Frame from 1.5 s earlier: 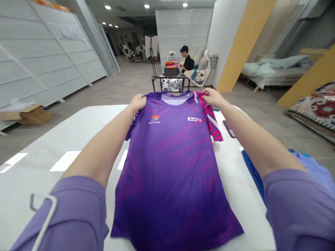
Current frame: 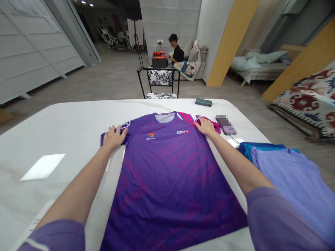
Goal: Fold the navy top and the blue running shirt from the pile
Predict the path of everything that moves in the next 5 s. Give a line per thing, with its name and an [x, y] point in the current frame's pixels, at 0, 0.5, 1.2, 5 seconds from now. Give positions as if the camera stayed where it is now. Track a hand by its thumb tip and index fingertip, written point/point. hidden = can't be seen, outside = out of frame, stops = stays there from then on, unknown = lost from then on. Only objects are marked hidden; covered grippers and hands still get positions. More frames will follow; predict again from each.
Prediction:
purple jersey with pink striped sleeve: [169, 171] [164, 170] [204, 125] [204, 125]
lavender Li-Ning T-shirt: [296, 181] [296, 181] [288, 192] [167, 147]
left hand: [128, 130]/[122, 127] [131, 133]/[122, 127] [185, 211]/[184, 185] unknown
right hand: [194, 122]/[199, 118] [191, 128]/[198, 120] [302, 194]/[307, 183] [171, 111]/[173, 114]

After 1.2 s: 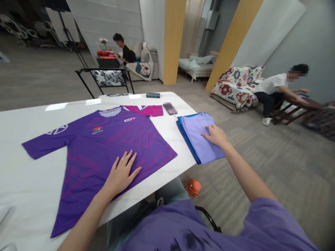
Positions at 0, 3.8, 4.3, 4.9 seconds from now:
lavender Li-Ning T-shirt: [205, 137] [124, 135] [121, 136] [118, 144]
right hand: [202, 132]/[205, 126] [122, 105]/[126, 108] [122, 107]/[124, 107] [123, 98]/[126, 101]

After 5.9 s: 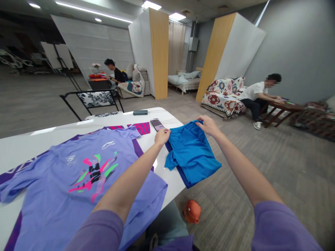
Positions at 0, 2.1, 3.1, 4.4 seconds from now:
blue T-shirt with white Peak logo: [193, 151] [101, 239] outside outside
blue T-shirt with white Peak logo: hidden [246, 158] hidden [234, 174]
left hand: [171, 131]/[169, 132] outside [182, 129]/[176, 127] [204, 137]/[197, 136]
right hand: [197, 123]/[196, 122] [99, 83]/[118, 86] unknown

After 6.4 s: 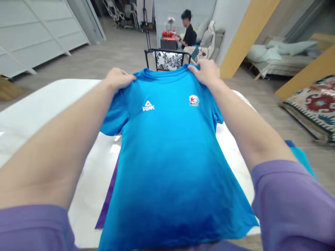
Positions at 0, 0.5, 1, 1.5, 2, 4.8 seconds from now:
blue T-shirt with white Peak logo: [170, 157] [185, 171] [156, 156] stops
turquoise T-shirt with green logo: [303, 159] [303, 159] [303, 159] [282, 188] [298, 199] [110, 125]
left hand: [139, 79]/[129, 83] [146, 101]/[141, 99] [197, 102]/[193, 100] [243, 146]/[235, 142] [254, 147]/[245, 145] outside/[60, 2]
right hand: [188, 67]/[196, 70] [192, 94]/[196, 96] [271, 123]/[271, 123] [268, 144]/[274, 151] [276, 142]/[276, 142] outside/[198, 10]

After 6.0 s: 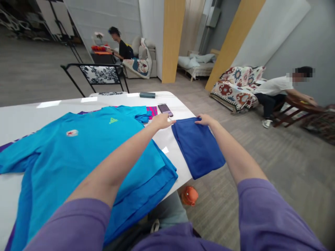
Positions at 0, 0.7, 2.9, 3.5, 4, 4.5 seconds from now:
navy polo shirt: hidden [201, 146] [102, 160] [110, 178] [114, 177] [104, 169]
left hand: [175, 122]/[169, 118] [180, 124]/[174, 124] [21, 85]/outside [51, 140]/[26, 142] [17, 147]/[9, 147] [52, 135]/[42, 134]

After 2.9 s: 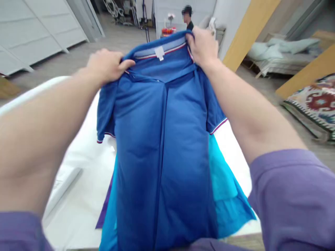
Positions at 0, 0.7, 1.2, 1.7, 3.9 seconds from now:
navy polo shirt: [163, 146] [162, 162] [164, 163] [163, 154] [152, 154]
left hand: [134, 63]/[117, 67] [134, 115]/[120, 111] [115, 113]/[111, 111] [141, 113]/[134, 109] unknown
right hand: [188, 34]/[196, 36] [202, 112]/[210, 110] [218, 96]/[219, 93] [200, 133]/[210, 137] [304, 171]/[299, 169]

